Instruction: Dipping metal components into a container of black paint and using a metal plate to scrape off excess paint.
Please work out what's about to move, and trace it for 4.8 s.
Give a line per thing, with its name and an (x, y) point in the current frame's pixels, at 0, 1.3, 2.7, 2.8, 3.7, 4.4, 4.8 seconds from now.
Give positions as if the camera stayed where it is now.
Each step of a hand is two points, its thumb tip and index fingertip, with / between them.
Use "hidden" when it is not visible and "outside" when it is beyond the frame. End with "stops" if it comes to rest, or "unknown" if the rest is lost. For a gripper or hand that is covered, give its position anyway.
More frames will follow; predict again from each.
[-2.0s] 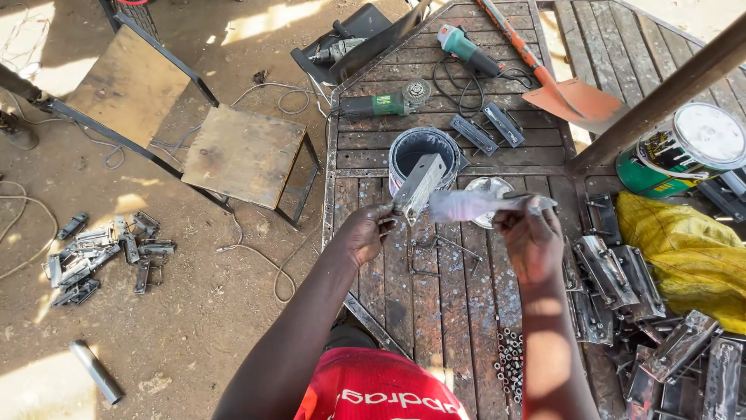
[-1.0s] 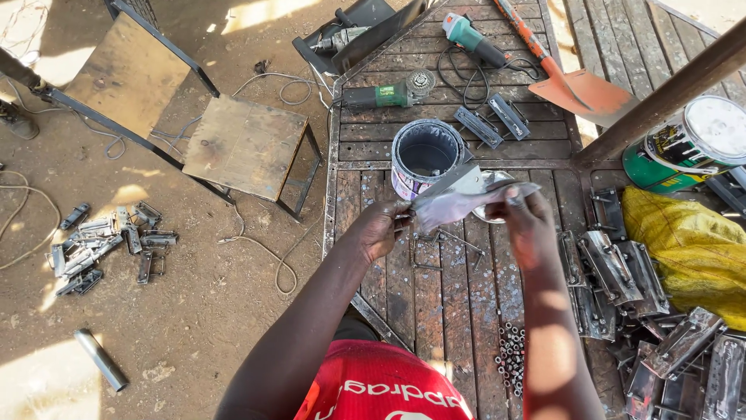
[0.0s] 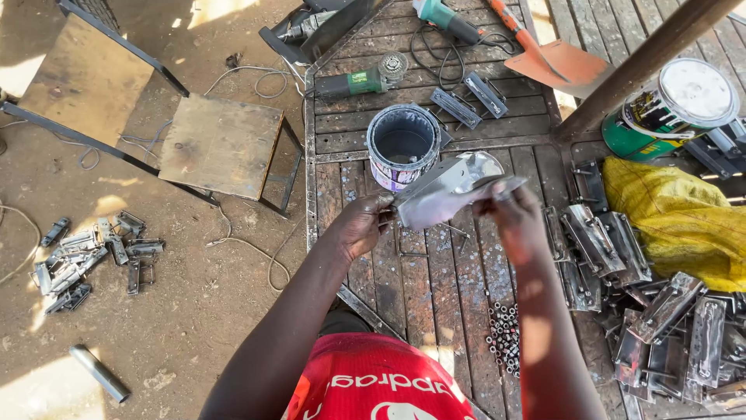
paint-covered paintbrush: (462, 199) (477, 191) (475, 226) (476, 227) (454, 218) (402, 132) (405, 134)
metal bracket with holes: (434, 189) (422, 201) (421, 224) (422, 224) (395, 212) (328, 178) (327, 163)
left hand: (392, 197)/(390, 199) (398, 209)/(394, 218) (414, 230)/(420, 225) (418, 226)/(418, 220) (366, 222)/(367, 221) (302, 202)/(313, 205) (302, 187)/(312, 188)
right hand: (501, 189)/(487, 196) (520, 180)/(512, 186) (432, 227)/(429, 222) (430, 228)/(428, 224) (447, 217)/(438, 210) (407, 135)/(401, 126) (401, 138)/(402, 133)

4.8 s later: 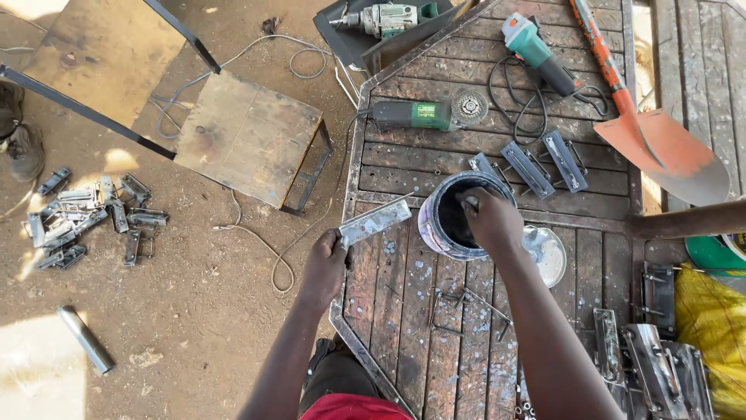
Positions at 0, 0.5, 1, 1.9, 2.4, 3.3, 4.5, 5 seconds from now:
paint-covered paintbrush: (469, 202) (467, 200) (458, 201) (497, 203) (521, 231) (528, 227) (512, 214) (521, 218)
metal bracket with holes: (374, 222) (384, 222) (381, 226) (384, 231) (379, 234) (402, 225) (457, 217) (462, 218)
left hand: (342, 246)/(351, 246) (350, 246)/(363, 250) (348, 248)/(359, 253) (351, 250)/(361, 253) (347, 256)/(357, 259) (365, 244)/(374, 254) (429, 223)/(434, 230) (429, 220)/(433, 224)
right hand: (464, 206)/(466, 198) (460, 207)/(462, 194) (457, 201)/(463, 207) (504, 210)/(502, 198) (540, 238)/(537, 236) (551, 238)/(549, 236) (551, 198)/(542, 208) (562, 203)/(549, 215)

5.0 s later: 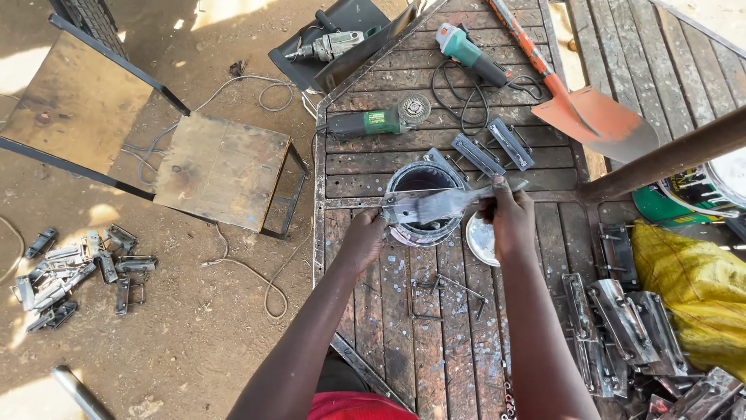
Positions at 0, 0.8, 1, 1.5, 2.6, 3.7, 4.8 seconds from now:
paint-covered paintbrush: (466, 198) (454, 205) (446, 218) (434, 209) (481, 210) (437, 225) (515, 217)
metal bracket with holes: (415, 208) (410, 200) (410, 204) (410, 212) (405, 212) (424, 234) (407, 218)
left hand: (385, 213)/(391, 217) (377, 214)/(383, 218) (380, 220)/(385, 228) (378, 222)/(390, 230) (373, 230)/(367, 224) (396, 239)/(402, 242) (371, 233)/(373, 230)
right hand: (497, 178)/(490, 192) (471, 216)/(468, 197) (454, 230)/(445, 213) (450, 224)/(446, 208) (511, 217)/(508, 212) (459, 223)/(456, 217) (552, 216)/(550, 221)

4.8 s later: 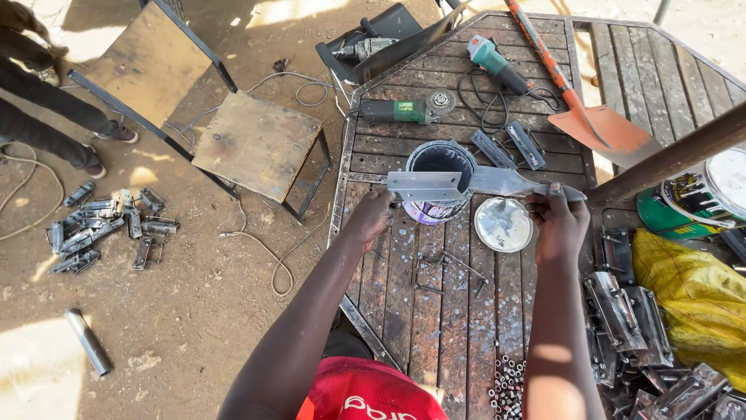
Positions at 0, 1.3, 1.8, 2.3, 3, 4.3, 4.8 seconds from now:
paint-covered paintbrush: (522, 186) (469, 185) (531, 197) (477, 193) (525, 228) (453, 216) (469, 209)
metal bracket with holes: (424, 186) (432, 199) (428, 189) (440, 205) (432, 186) (431, 205) (442, 236)
left hand: (390, 194)/(391, 195) (400, 205)/(409, 206) (393, 198)/(398, 202) (409, 202)/(406, 197) (397, 197)/(406, 203) (423, 216)/(426, 204) (425, 213)/(427, 216)
right hand: (555, 186)/(553, 191) (500, 185)/(498, 185) (557, 203)/(558, 200) (511, 179)/(507, 187) (554, 223)/(552, 230) (441, 215)/(439, 213) (460, 212)/(457, 205)

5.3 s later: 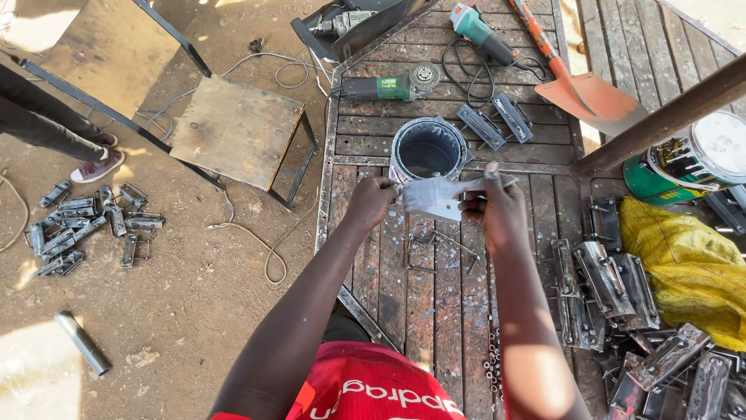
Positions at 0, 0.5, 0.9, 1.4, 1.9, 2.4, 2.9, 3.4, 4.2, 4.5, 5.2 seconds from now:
paint-covered paintbrush: (455, 188) (498, 188) (517, 205) (453, 248) (419, 252) (483, 255) (471, 239) (449, 245) (451, 242) (432, 248) (422, 241)
metal bracket with holes: (434, 204) (419, 194) (411, 196) (394, 224) (380, 218) (396, 222) (409, 230) (406, 232) (406, 250) (396, 273) (404, 240)
square metal U-bolt: (414, 254) (414, 254) (414, 254) (414, 254) (414, 240) (435, 243) (428, 256) (400, 264) (398, 264) (385, 290) (388, 260)
left hand: (399, 194)/(403, 191) (384, 187)/(388, 185) (378, 191)/(382, 191) (362, 228)/(364, 229) (347, 227)/(350, 226) (363, 220)/(370, 215) (375, 221)/(386, 211) (371, 227)/(381, 215) (371, 234)/(384, 231) (376, 245)/(391, 248) (381, 212)/(377, 190)
right hand: (493, 169)/(477, 185) (533, 170)/(521, 188) (541, 191)/(534, 206) (443, 252)/(449, 256) (413, 266)/(421, 258) (467, 259)/(464, 246) (451, 232)/(447, 229) (434, 241)/(430, 228) (439, 248)/(434, 236) (424, 257)/(406, 240) (415, 250)/(415, 242)

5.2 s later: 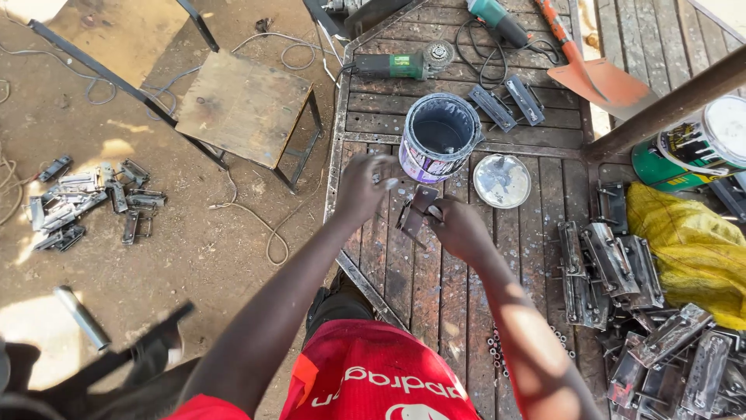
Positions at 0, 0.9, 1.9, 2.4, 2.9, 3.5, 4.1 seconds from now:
paint-covered paintbrush: (435, 212) (410, 226) (421, 217) (422, 217) (423, 215) (467, 230) (431, 224)
metal bracket with holes: (417, 211) (400, 237) (405, 230) (405, 224) (408, 219) (378, 221) (378, 231)
square metal U-bolt: (407, 223) (400, 265) (400, 256) (402, 251) (403, 248) hidden hidden
left hand: (395, 182)/(392, 160) (406, 227)/(403, 252) (413, 223)/(404, 242) (413, 218)/(404, 242) (415, 208)/(409, 242) (390, 212)/(362, 208) (379, 212)/(355, 199)
right hand: (428, 221)/(428, 214) (404, 237)/(408, 232) (412, 239)/(413, 230) (415, 233)/(415, 227) (410, 231)/(414, 225) (495, 212)/(475, 213) (437, 222)/(435, 217)

